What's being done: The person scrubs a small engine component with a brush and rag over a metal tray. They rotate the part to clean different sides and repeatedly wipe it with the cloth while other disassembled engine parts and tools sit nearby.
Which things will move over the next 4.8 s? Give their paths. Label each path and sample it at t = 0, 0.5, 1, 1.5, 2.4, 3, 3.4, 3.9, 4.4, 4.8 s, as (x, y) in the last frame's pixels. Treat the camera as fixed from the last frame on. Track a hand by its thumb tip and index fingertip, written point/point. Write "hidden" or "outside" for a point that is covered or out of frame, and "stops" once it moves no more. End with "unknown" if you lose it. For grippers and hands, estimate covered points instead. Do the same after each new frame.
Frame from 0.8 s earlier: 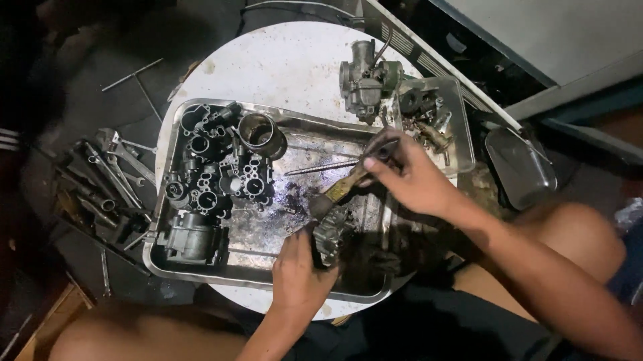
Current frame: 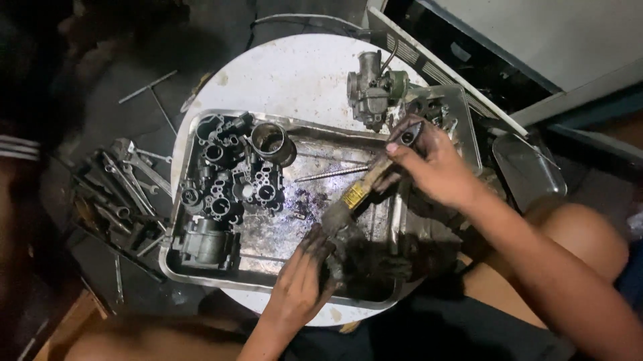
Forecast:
paintbrush with yellow label: (370, 180) (372, 181) (379, 158) (366, 172) (371, 181) (370, 192) (373, 182) (383, 187) (394, 181) (397, 154)
small grimy metal carburetor body: (347, 256) (342, 254) (290, 229) (292, 208) (285, 194) (282, 193) (292, 202) (286, 201) (298, 204) (309, 211)
left hand: (341, 277)/(323, 250) (332, 274)/(315, 251) (286, 256)/(286, 221) (265, 222)/(288, 186) (259, 207)/(282, 184) (255, 208)/(276, 182) (259, 218)/(294, 190) (256, 216)/(285, 188) (274, 218)/(299, 188) (297, 227)/(301, 215)
right hand: (390, 148)/(391, 141) (397, 149)/(404, 151) (436, 132)/(431, 135) (402, 160)/(403, 157) (410, 173)/(415, 157) (402, 194)/(410, 177) (407, 182)/(411, 171) (423, 193)/(418, 177) (432, 189)/(429, 176) (432, 152)/(440, 143)

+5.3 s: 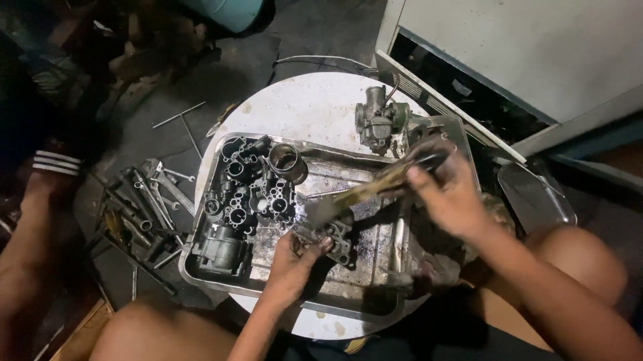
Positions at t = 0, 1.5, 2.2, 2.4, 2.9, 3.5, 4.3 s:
paintbrush with yellow label: (377, 187) (369, 179) (398, 170) (391, 193) (387, 198) (388, 198) (382, 196)
small grimy metal carburetor body: (327, 235) (331, 240) (336, 243) (328, 242) (270, 233) (282, 234) (270, 246)
left hand: (326, 244)/(323, 241) (331, 263)/(328, 250) (343, 269)/(320, 239) (337, 268)/(317, 239) (283, 255)/(245, 228) (291, 258)/(256, 230) (281, 270)/(250, 240)
right hand: (409, 168)/(410, 162) (395, 165)/(400, 160) (422, 147)/(428, 142) (397, 179)/(401, 182) (411, 196)/(402, 158) (418, 210)/(400, 170) (300, 259)/(295, 217)

